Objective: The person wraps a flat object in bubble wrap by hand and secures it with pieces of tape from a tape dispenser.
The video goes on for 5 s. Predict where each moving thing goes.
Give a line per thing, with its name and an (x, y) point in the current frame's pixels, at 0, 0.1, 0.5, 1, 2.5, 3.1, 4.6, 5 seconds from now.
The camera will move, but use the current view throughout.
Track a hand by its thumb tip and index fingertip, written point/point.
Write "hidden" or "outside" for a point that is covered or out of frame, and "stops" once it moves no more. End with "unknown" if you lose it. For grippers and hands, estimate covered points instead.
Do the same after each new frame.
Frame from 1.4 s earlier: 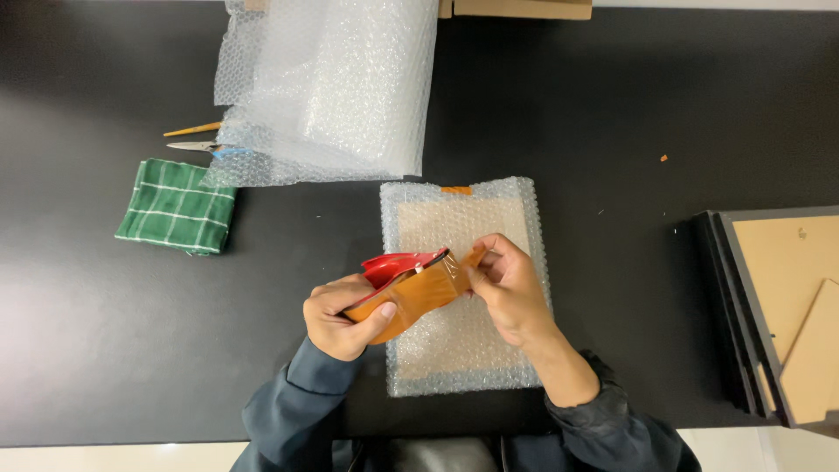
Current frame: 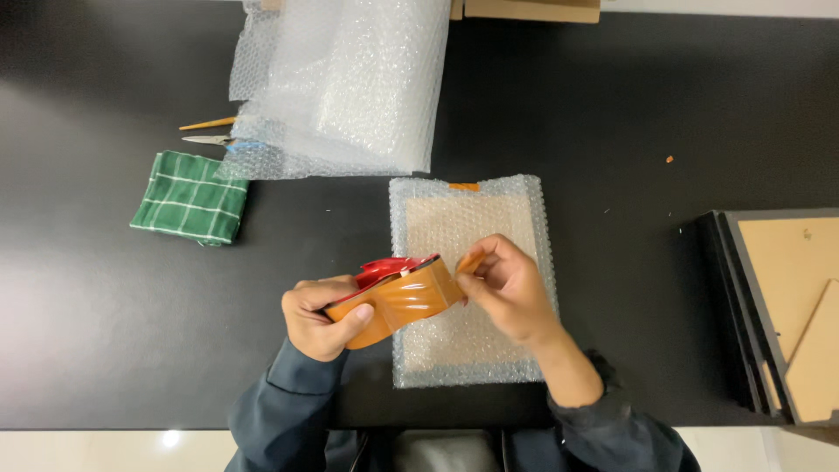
red tape dispenser with brown tape: (391, 298) (388, 295) (344, 277) (298, 250) (305, 257) stops
piece of brown tape: (469, 264) (479, 261) (546, 235) (531, 318) (475, 263) (479, 270) (496, 380) (475, 375)
left hand: (371, 304)/(361, 312) (370, 302)/(359, 310) (324, 289)/(317, 297) (333, 261)/(312, 275) (473, 258)/(478, 270) (473, 266)/(474, 280) (469, 377)/(473, 362) (466, 367)/(473, 358)
right hand: (459, 277)/(471, 260) (468, 269)/(479, 257) (546, 239)/(547, 229) (533, 322)/(534, 304) (481, 265)/(478, 265) (469, 281)/(478, 273) (503, 383)/(503, 359) (483, 373)/(489, 355)

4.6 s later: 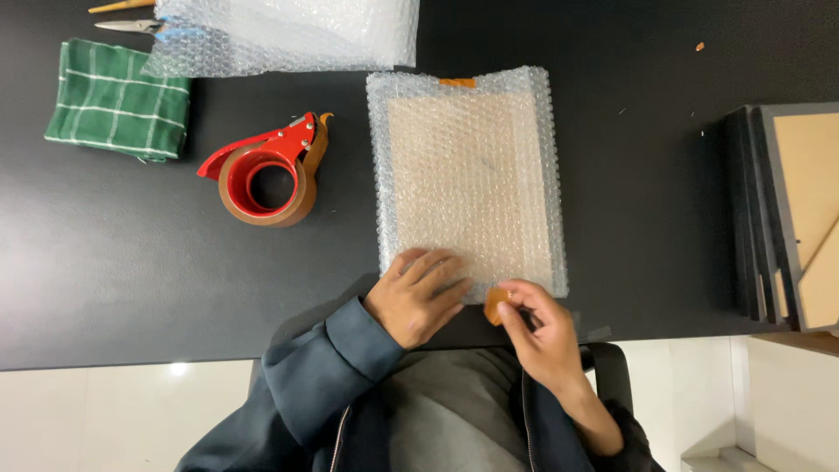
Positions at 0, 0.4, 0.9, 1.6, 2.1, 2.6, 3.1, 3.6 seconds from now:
piece of brown tape: (496, 304) (472, 300) (474, 298) (475, 299) (475, 307) (475, 306) (514, 276) (538, 219)
bubble-wrapped flat frame: (467, 186) (467, 186) (467, 186) (467, 186) (467, 186) (467, 194) (486, 191) (502, 161)
left hand: (465, 302)/(470, 286) (462, 292)/(469, 283) (459, 298)/(470, 290) (459, 298)/(467, 294) (453, 301)/(466, 292) (422, 280)/(377, 234) (402, 225)/(394, 189) (479, 250)/(523, 195)
right hand: (501, 307)/(502, 283) (480, 298)/(486, 280) (477, 302)/(483, 281) (474, 300)/(495, 278) (481, 291)/(504, 283) (538, 288)/(564, 255) (591, 267)/(601, 239) (644, 204)/(633, 184)

